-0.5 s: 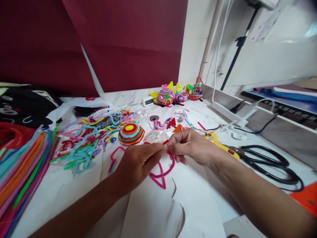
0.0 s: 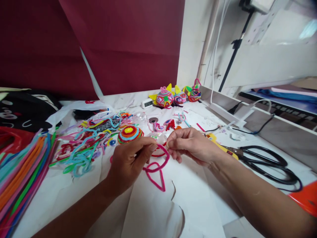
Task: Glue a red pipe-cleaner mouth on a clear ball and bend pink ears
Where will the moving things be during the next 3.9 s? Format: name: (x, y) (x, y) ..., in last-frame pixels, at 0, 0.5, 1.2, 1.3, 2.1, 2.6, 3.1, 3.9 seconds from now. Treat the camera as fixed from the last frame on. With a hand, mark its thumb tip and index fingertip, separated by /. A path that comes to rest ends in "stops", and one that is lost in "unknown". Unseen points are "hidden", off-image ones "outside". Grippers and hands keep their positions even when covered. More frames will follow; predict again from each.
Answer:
pink pipe-cleaner loop: (157, 158) (159, 150) (159, 143) (159, 143) (154, 143) (155, 145) (156, 145) (159, 151)
left hand: (154, 147)/(157, 148) (156, 146)/(154, 139) (161, 152)/(160, 157) (161, 152)/(161, 156) (158, 151)/(160, 153) (161, 151)/(160, 160) (159, 148)/(158, 159) (159, 153)/(154, 166)
right hand: (170, 149)/(168, 148) (165, 147)/(165, 149) (161, 147)/(163, 149) (160, 147)/(164, 151) (163, 150)/(165, 153) (166, 150)/(167, 154) (163, 151)/(160, 150) (168, 147)/(166, 150)

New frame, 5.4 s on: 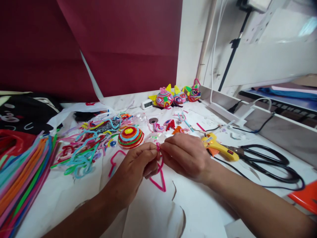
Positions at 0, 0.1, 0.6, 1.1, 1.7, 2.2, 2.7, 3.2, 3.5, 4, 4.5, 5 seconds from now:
pink pipe-cleaner loop: (158, 157) (159, 157) (157, 148) (155, 155) (159, 161) (154, 150) (152, 154) (154, 147) (155, 146) (156, 148) (155, 151) (154, 154)
left hand: (159, 151)/(152, 165) (159, 152)/(151, 165) (159, 155)/(158, 166) (151, 141)/(153, 135) (155, 152)/(157, 149) (146, 142)/(146, 145) (146, 144)/(147, 143) (150, 138)/(149, 147) (151, 139)/(151, 146) (149, 138)/(149, 149) (147, 138)/(149, 149) (149, 139)/(147, 154)
right hand: (164, 152)/(165, 158) (164, 153)/(165, 160) (162, 146)/(164, 151) (163, 143)/(166, 150) (158, 147)/(163, 156) (155, 149)/(157, 147) (150, 162)/(154, 161) (153, 153)/(155, 149) (160, 142)/(159, 142) (163, 141)/(166, 146) (161, 147)/(162, 150) (159, 147)/(163, 151)

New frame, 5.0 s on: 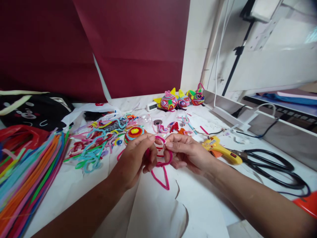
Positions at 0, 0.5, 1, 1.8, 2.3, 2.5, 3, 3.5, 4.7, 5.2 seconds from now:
pink pipe-cleaner loop: (161, 151) (161, 153) (160, 156) (157, 152) (159, 155) (162, 155) (156, 146) (152, 148) (164, 133) (163, 135)
left hand: (156, 137)/(154, 151) (159, 139)/(159, 150) (159, 140)/(156, 154) (157, 139)/(154, 153) (161, 143)/(159, 156) (161, 144)/(162, 155) (150, 133)/(149, 145) (148, 132)/(148, 144) (163, 144)/(161, 149) (166, 145)/(163, 154)
right hand: (166, 144)/(169, 148) (162, 150)/(168, 148) (166, 156)/(170, 156) (166, 147)/(167, 152) (169, 151)/(170, 156) (170, 149)/(171, 153) (161, 164)/(161, 154) (155, 163)/(158, 166) (166, 142)/(168, 150) (163, 146)/(169, 151)

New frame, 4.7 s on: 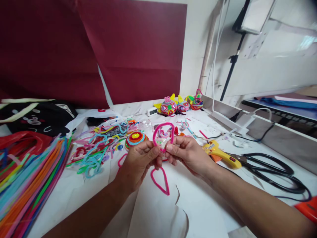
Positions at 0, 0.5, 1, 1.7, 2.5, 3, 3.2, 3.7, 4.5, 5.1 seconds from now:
pink pipe-cleaner loop: (163, 138) (163, 140) (164, 147) (168, 156) (170, 156) (164, 142) (164, 142) (165, 141) (158, 140) (159, 142)
left hand: (163, 148)/(161, 153) (165, 149)/(163, 158) (170, 156)/(166, 168) (167, 162)/(164, 178) (168, 157)/(165, 171) (162, 149)/(161, 159) (163, 150)/(162, 160) (165, 152)/(164, 162) (160, 146)/(159, 153) (155, 145)/(154, 159)
right hand: (165, 147)/(168, 154) (163, 151)/(168, 155) (165, 148)/(165, 134) (170, 146)/(170, 151) (169, 147)/(166, 150) (163, 155)/(170, 157) (163, 157)/(168, 157) (164, 155)/(173, 157) (163, 152)/(169, 159) (159, 158)/(169, 163)

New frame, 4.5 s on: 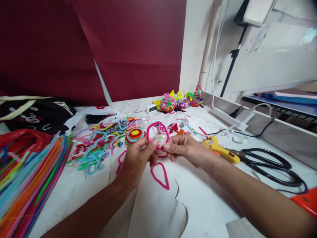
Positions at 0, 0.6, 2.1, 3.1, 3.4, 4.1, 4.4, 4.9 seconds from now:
pink pipe-cleaner loop: (158, 136) (158, 138) (156, 144) (152, 142) (156, 143) (153, 142) (153, 146) (149, 145)
left hand: (159, 142)/(158, 149) (154, 141)/(153, 154) (149, 141)/(149, 149) (147, 136)/(148, 148) (149, 137)/(149, 146) (145, 133)/(146, 143) (152, 136)/(152, 140) (146, 133)/(147, 145)
right hand: (162, 148)/(168, 154) (158, 153)/(168, 158) (155, 159)/(165, 160) (157, 158)/(161, 157) (155, 156)/(161, 165) (156, 158)/(160, 165) (154, 161)/(162, 169) (155, 159)/(164, 167)

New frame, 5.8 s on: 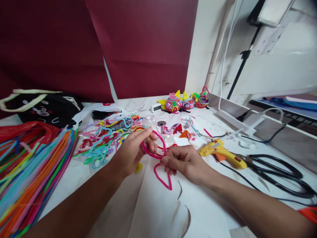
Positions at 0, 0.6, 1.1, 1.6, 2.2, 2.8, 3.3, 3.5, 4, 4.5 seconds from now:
pink pipe-cleaner loop: (154, 144) (154, 147) (153, 148) (154, 153) (158, 141) (161, 135) (165, 143) (170, 151) (170, 157) (170, 159)
left hand: (153, 129)/(155, 140) (151, 131)/(155, 140) (156, 132)/(153, 146) (158, 136)/(153, 149) (152, 134)/(152, 140) (160, 134)/(158, 142) (165, 142)/(159, 152) (167, 148)/(161, 160) (167, 149)/(163, 164) (167, 151)/(164, 165)
right hand: (160, 160)/(167, 171) (160, 163)/(165, 174) (161, 164)/(167, 172) (160, 168)/(169, 176) (162, 154)/(168, 164) (165, 147)/(169, 158) (175, 133)/(174, 144) (172, 139)/(172, 140) (172, 144)/(168, 146) (171, 145)/(169, 149)

